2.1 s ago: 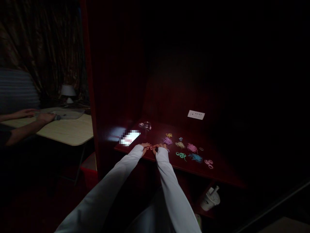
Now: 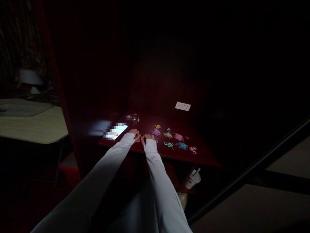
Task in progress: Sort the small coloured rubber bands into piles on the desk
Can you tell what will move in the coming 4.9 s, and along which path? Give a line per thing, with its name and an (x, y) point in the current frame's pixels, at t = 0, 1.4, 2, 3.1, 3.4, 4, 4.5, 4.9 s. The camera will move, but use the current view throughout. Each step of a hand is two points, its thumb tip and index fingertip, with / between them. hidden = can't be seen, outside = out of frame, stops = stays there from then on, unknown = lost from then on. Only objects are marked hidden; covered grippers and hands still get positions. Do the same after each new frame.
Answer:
small orange rubber band: (141, 138) (142, 138) (143, 138) (141, 136) (141, 136) (142, 137) (142, 137) (152, 134)

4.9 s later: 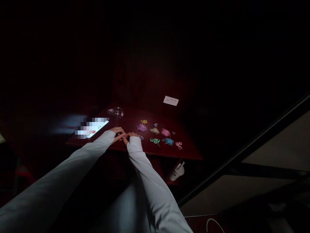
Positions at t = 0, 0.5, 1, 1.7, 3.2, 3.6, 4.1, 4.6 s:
small orange rubber band: (137, 130) (152, 126) (166, 123) hidden hidden hidden hidden hidden
left hand: (125, 133)/(123, 137) (121, 135)/(121, 137) (139, 117)/(139, 121) (140, 121)/(140, 123) (140, 126)/(143, 125) stops
right hand: (124, 137)/(124, 138) (121, 142)/(120, 142) (164, 120)/(164, 124) (165, 123)/(166, 125) (146, 128)/(145, 126) (147, 127)/(146, 127) (146, 125)/(145, 126) (146, 129)/(145, 128)

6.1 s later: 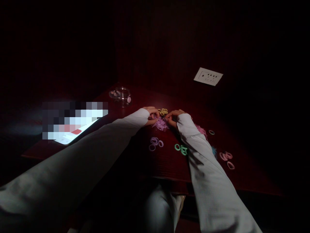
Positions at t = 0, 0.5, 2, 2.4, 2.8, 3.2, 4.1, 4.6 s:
left hand: (157, 120)/(157, 119) (157, 119)/(158, 117) (154, 105)/(153, 109) (159, 119)/(162, 116) (159, 122)/(163, 117) (159, 120)/(163, 118) (162, 119)/(162, 118) (162, 116)/(162, 118)
right hand: (166, 119)/(165, 119) (169, 116)/(167, 117) (170, 106)/(171, 115) (172, 121)/(171, 121) (168, 125)/(166, 124) (168, 123)/(167, 122) (164, 120)/(163, 119) (165, 118)/(165, 117)

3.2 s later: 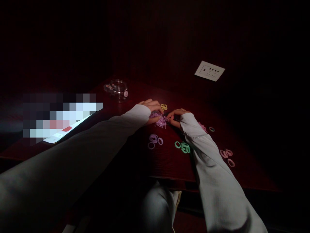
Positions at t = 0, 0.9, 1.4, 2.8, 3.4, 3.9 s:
left hand: (158, 117)/(163, 114) (162, 115)/(162, 115) (161, 112)/(161, 114) (163, 120)/(165, 116) (159, 121)/(161, 120) (158, 120)/(160, 120)
right hand: (168, 119)/(166, 119) (164, 117)/(162, 116) (165, 114)/(165, 113) (179, 104)/(178, 109) (164, 121)/(164, 121) (160, 121)/(163, 122)

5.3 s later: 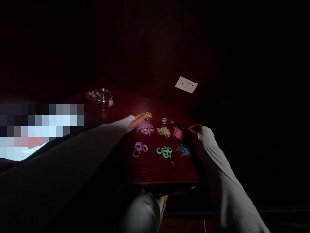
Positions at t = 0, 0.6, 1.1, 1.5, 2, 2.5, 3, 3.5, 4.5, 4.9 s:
left hand: (146, 114)/(150, 119) (147, 114)/(152, 118) (146, 115)/(150, 117) (146, 116)/(150, 118) (146, 122)/(149, 121) (147, 126)/(147, 124) (146, 124)/(145, 125) (147, 125)/(148, 122) (147, 124)/(146, 126) (147, 123)/(145, 125)
right hand: (184, 126)/(190, 132) (149, 118)/(149, 120) (146, 124)/(147, 123) (144, 125)/(146, 125) (148, 122)/(149, 122) (146, 119)/(149, 121) (146, 119)/(150, 121) (147, 118)/(151, 121) (147, 119)/(148, 120) (151, 116)/(152, 118)

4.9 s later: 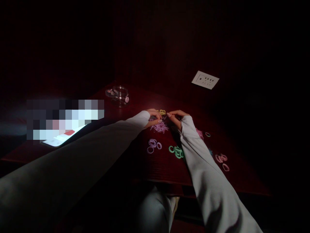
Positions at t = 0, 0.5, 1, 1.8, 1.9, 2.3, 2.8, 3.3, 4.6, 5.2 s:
left hand: (161, 121)/(159, 123) (159, 116)/(157, 117) (152, 99)/(154, 108) (158, 104)/(162, 110) (158, 103)/(162, 110) (161, 102)/(164, 111) (158, 101)/(161, 111) (159, 104)/(160, 112) stops
right hand: (166, 113)/(167, 115) (205, 114)/(206, 118) (200, 123)/(202, 127) (166, 118)/(161, 119) (168, 117)/(163, 118) (167, 117)/(162, 118) (163, 121)/(160, 120) (161, 123)/(158, 120) (155, 122)/(154, 122) (157, 121)/(156, 122)

